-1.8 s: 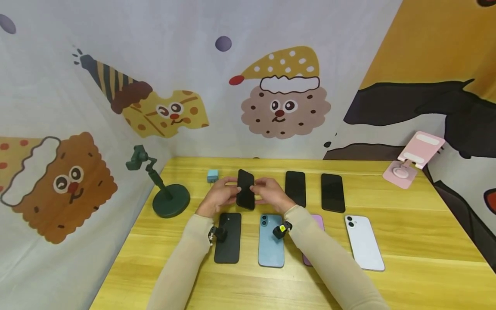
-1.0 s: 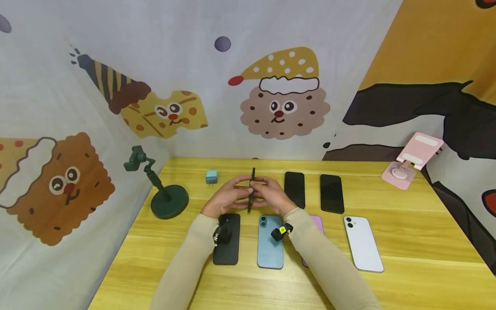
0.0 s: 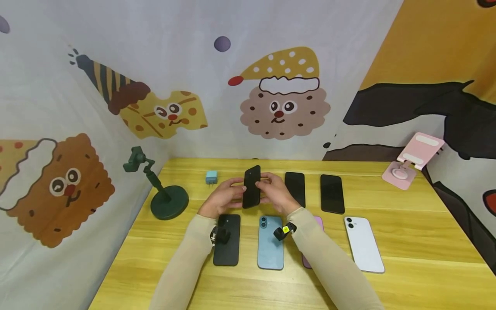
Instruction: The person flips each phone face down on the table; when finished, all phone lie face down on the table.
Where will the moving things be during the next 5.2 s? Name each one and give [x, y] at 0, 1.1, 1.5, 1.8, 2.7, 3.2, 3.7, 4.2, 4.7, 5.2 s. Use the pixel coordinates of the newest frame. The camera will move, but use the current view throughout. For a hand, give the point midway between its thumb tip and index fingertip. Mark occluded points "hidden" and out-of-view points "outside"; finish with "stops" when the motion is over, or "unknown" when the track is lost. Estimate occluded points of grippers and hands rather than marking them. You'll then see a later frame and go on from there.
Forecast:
left hand: [247, 184] [244, 187] [243, 187] [244, 186] [271, 182] [287, 186] [287, 188] [286, 190] [290, 186] [298, 186]
right hand: [257, 179] [260, 187] [259, 189] [261, 188] [291, 176] [306, 179] [307, 181] [300, 184] [296, 183] [296, 180]

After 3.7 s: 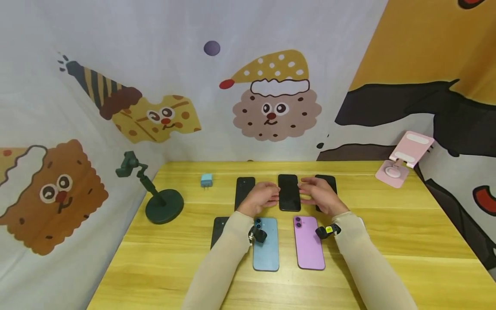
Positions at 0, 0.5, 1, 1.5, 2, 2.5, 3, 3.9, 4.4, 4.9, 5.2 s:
left hand: [281, 189] [280, 191] [284, 187] [291, 187] [288, 188] [282, 186] [281, 187] [279, 190] [280, 190] [294, 186] [301, 186]
right hand: [301, 182] [295, 185] [290, 184] [290, 181] [298, 183] [295, 181] [297, 185] [295, 190] [297, 189] [309, 182] [318, 180]

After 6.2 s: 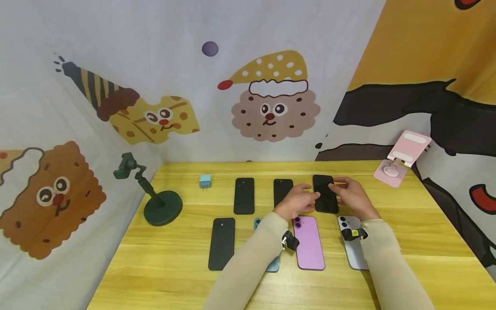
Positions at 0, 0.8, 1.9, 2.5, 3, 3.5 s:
right hand: [334, 181] [330, 182] [336, 180] [336, 184] [334, 187] [334, 191]

